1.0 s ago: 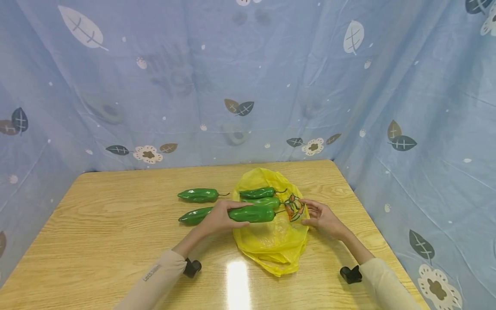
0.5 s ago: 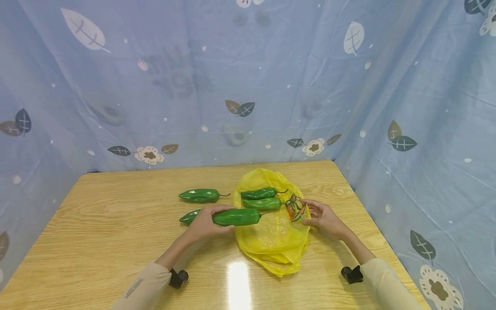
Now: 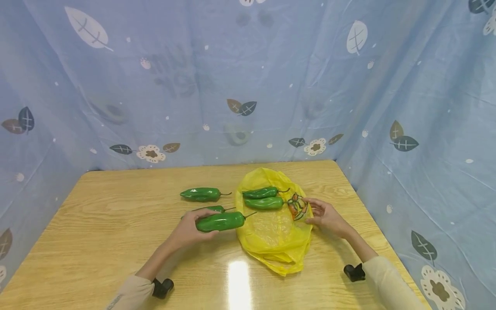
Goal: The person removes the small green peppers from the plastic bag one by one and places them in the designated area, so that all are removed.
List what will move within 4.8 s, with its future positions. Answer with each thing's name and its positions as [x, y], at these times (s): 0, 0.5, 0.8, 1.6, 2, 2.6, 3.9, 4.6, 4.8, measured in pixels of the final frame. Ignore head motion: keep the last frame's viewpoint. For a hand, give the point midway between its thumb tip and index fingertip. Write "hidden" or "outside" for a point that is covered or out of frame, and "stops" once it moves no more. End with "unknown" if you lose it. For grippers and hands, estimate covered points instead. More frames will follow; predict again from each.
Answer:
green pepper: [221, 222] [207, 231] [203, 231] [205, 234] [208, 236] [208, 239] [224, 238] stops
left hand: [220, 225] [210, 234] [208, 234] [206, 238] [207, 241] [206, 243] [213, 215] [248, 194] [259, 195]

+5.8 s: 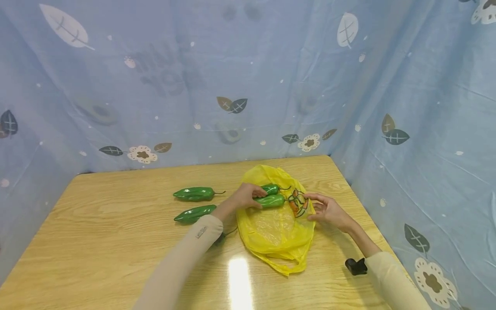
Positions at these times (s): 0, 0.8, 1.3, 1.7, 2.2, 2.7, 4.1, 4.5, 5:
light green pepper: [267, 201] [270, 207] [269, 207] [270, 202] [270, 187] [255, 185] [171, 195] [146, 198] [140, 200]
left hand: [266, 202] [267, 208] [267, 209] [267, 203] [269, 190] [254, 191] [168, 199] [141, 201] [137, 201]

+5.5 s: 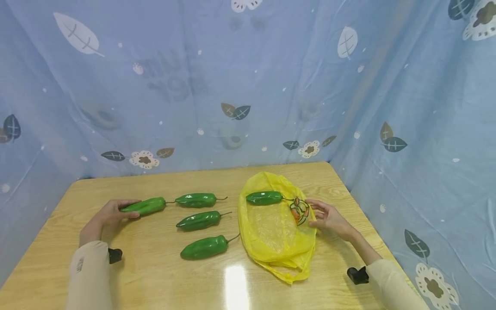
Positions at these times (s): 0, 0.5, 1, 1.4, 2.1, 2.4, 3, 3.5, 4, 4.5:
left hand: [139, 209] [139, 208] [141, 207] [141, 202] [173, 180] [192, 178] [227, 181] [253, 184] [268, 190] [267, 190]

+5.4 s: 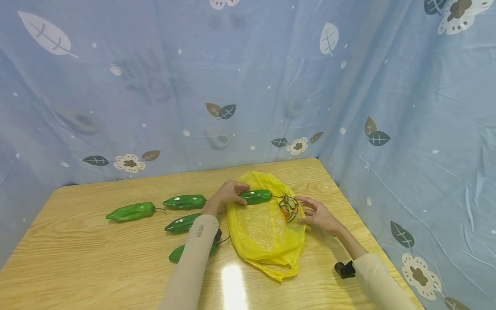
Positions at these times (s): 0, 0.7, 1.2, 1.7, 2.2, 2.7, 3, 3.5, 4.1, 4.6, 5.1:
dark green pepper: [255, 196] [256, 197] [256, 193] [250, 182] [227, 182] [194, 183] [171, 189] [134, 207] [118, 227] [122, 234] [126, 235]
left hand: [250, 196] [253, 198] [254, 195] [247, 184] [224, 183] [189, 184] [166, 192] [126, 210] [110, 231] [117, 236] [121, 236]

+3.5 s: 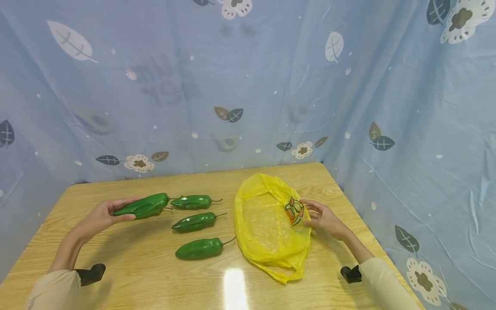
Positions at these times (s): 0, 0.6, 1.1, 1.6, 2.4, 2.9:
dark green pepper: [143, 205] [128, 224] [131, 231] [135, 232] stops
left hand: [136, 208] [120, 228] [126, 233] [130, 233] [131, 234] [78, 217]
right hand: [303, 212] [303, 213] [303, 214] [303, 215] [303, 213] [320, 188]

